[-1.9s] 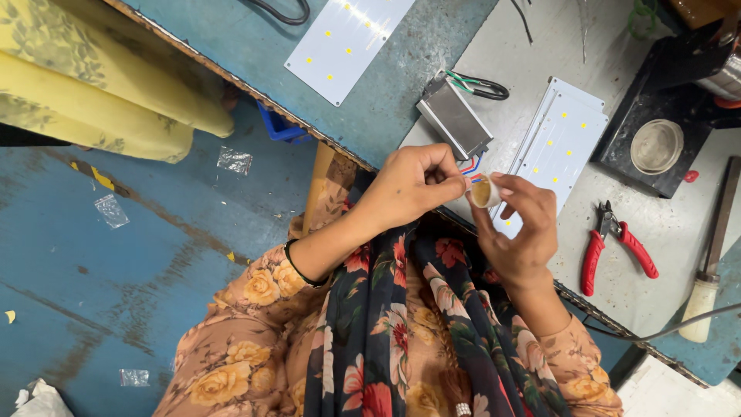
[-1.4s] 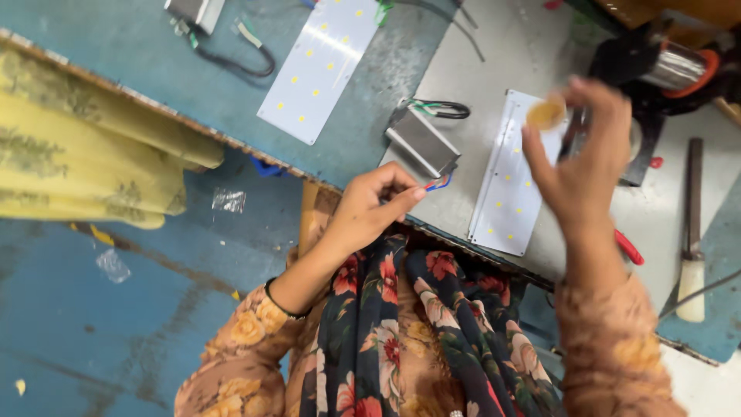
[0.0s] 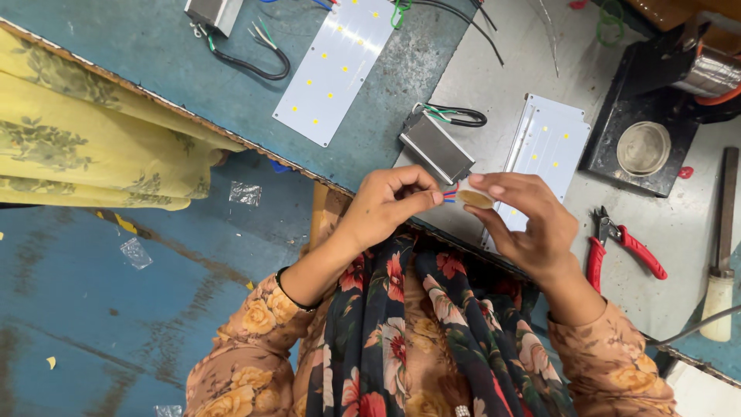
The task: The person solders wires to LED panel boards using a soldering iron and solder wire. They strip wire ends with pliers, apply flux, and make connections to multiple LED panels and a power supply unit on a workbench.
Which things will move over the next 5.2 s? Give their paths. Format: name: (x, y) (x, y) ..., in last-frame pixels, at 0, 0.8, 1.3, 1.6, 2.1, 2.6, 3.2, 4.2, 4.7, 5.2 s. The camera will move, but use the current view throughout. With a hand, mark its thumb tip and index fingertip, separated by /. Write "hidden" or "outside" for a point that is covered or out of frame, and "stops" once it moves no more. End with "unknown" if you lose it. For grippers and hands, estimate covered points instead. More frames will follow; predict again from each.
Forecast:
small white flux cup: (475, 199) (471, 213) (531, 189) (586, 72) (575, 31) stops
grey metal LED driver with wires: (437, 147) (432, 146) (430, 147) (439, 149) (445, 152) (450, 108) (438, 106) (417, 117) (416, 118) (412, 123)
blue soldering iron: hidden hidden hidden hidden hidden outside outside (631, 246) (607, 240) (604, 236)
left hand: (435, 198)/(436, 200) (432, 196)/(435, 203) (428, 191)/(429, 197) (429, 194)/(429, 192) (437, 196)/(436, 189) (504, 130)/(500, 120) (490, 157)/(487, 148) (499, 158)/(490, 156) (498, 157)/(489, 155) (494, 161)/(484, 159)
right hand: (474, 210)/(505, 182) (475, 207)/(490, 220) (508, 198)/(573, 177) (564, 84)/(598, 49) (585, 102)/(636, 69) outside outside/(723, 168) (613, 253)/(634, 239) (580, 242)/(603, 227) (572, 241)/(600, 224)

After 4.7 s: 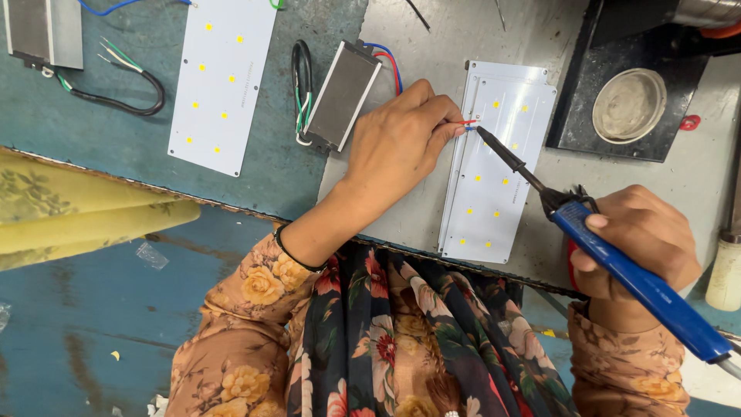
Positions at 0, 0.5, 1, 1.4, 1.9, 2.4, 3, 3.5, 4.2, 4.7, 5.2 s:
blue soldering iron: (602, 249) (598, 245) (588, 251) (642, 243) (624, 164) (604, 160) (601, 154) (709, 134) (618, 253) (601, 252) (602, 256)
right hand: (569, 245)/(605, 220) (557, 245)/(600, 218) (535, 248)/(572, 217) (610, 242)/(654, 208) (612, 154)/(636, 154) (592, 150)/(619, 148) (593, 143)/(619, 140) outside/(700, 161) (588, 270)/(641, 235) (562, 259)/(615, 224) (560, 254)/(612, 224)

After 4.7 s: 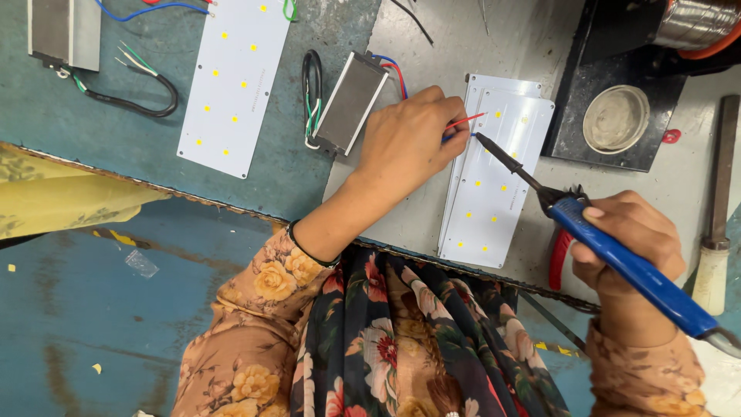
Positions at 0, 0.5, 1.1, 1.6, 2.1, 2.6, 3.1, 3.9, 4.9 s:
blue soldering iron: (600, 241) (601, 243) (566, 255) (601, 252) (625, 237) (626, 141) (600, 138) (678, 114) (653, 87)
left hand: (462, 132)/(454, 125) (461, 136)/(454, 128) (462, 135)/(455, 131) (461, 135)/(453, 128) (463, 137)/(455, 129) (439, 142)/(447, 114) (431, 153)/(420, 124) (429, 129)/(429, 118) (428, 140)/(426, 129)
right hand: (562, 249)/(612, 215) (561, 244)/(609, 213) (528, 254)/(561, 224) (564, 243)/(600, 220) (608, 238)/(646, 207) (610, 143)/(641, 134) (586, 137)/(617, 128) (721, 127)/(672, 122) (705, 93)/(638, 99)

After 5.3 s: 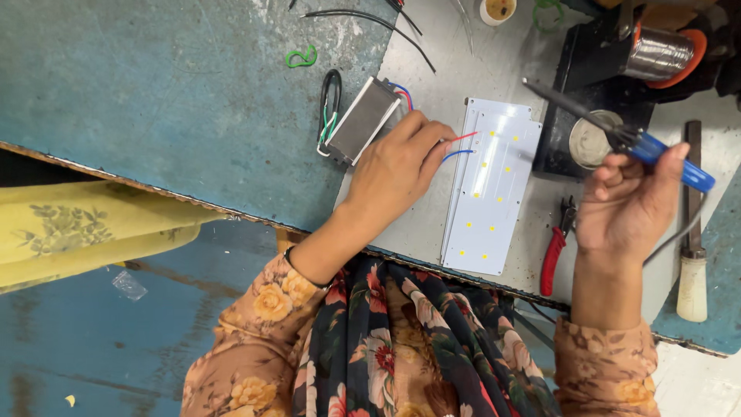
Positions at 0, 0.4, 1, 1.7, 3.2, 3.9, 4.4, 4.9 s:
blue soldering iron: (639, 145) (642, 195) (598, 228) (586, 230) (580, 231) (577, 227) (566, 237) (564, 232)
right hand: (686, 160)/(636, 166) (694, 224)/(657, 203) (593, 247)/(641, 224) (575, 242)/(604, 212) (560, 231)/(590, 211) (559, 229)/(588, 210) (535, 236)/(571, 218) (542, 228)/(569, 215)

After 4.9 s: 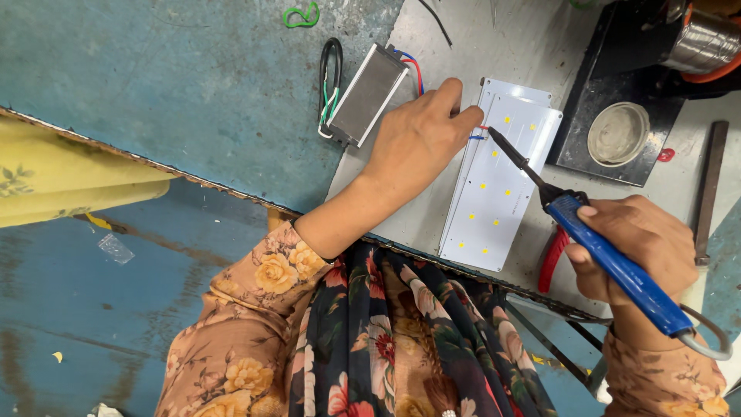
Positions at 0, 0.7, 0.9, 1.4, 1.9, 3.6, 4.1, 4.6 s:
grey metal LED driver with wires: (368, 95) (365, 97) (367, 97) (374, 99) (395, 94) outside stops
blue soldering iron: (591, 237) (641, 229) (650, 232) (652, 246) (685, 254) outside hidden hidden
left hand: (467, 128)/(471, 119) (467, 125)/(469, 120) (466, 126)/(470, 119) (468, 126)/(471, 119) (395, 121)/(392, 50) outside outside outside
right hand: (566, 232)/(598, 220) (644, 252)/(683, 217) (667, 256)/(693, 222) (665, 271)/(695, 239) (711, 288)/(726, 253) outside unknown

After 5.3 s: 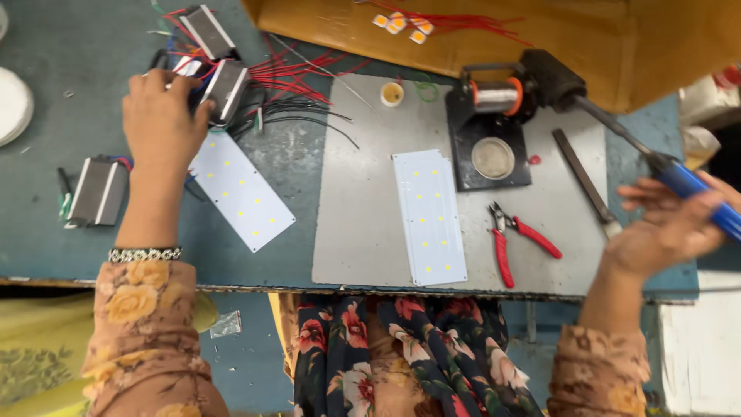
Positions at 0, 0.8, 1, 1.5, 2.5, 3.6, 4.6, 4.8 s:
blue soldering iron: (677, 177) (593, 124) stops
grey metal LED driver with wires: (185, 76) (163, 80) (158, 76) (350, 252) (349, 251) (333, 250) (353, 249) (357, 252)
red-handled cutting pliers: (512, 237) (512, 237) (512, 237) (512, 237) (512, 237) (512, 237) (505, 237) (518, 252)
left hand: (205, 107)/(191, 91) (155, 79)/(112, 60) (141, 88)/(124, 70) (335, 267)/(321, 222) (334, 250)/(315, 221) (424, 237)/(430, 240) (478, 244)/(481, 232) (479, 255)/(484, 243)
right hand: (709, 201)/(692, 180) (550, 182)/(574, 156) (527, 212)/(533, 189) (396, 253)/(380, 221) (448, 197)/(443, 206) (461, 220)/(458, 218) (484, 270)/(530, 231) (515, 277)/(546, 233)

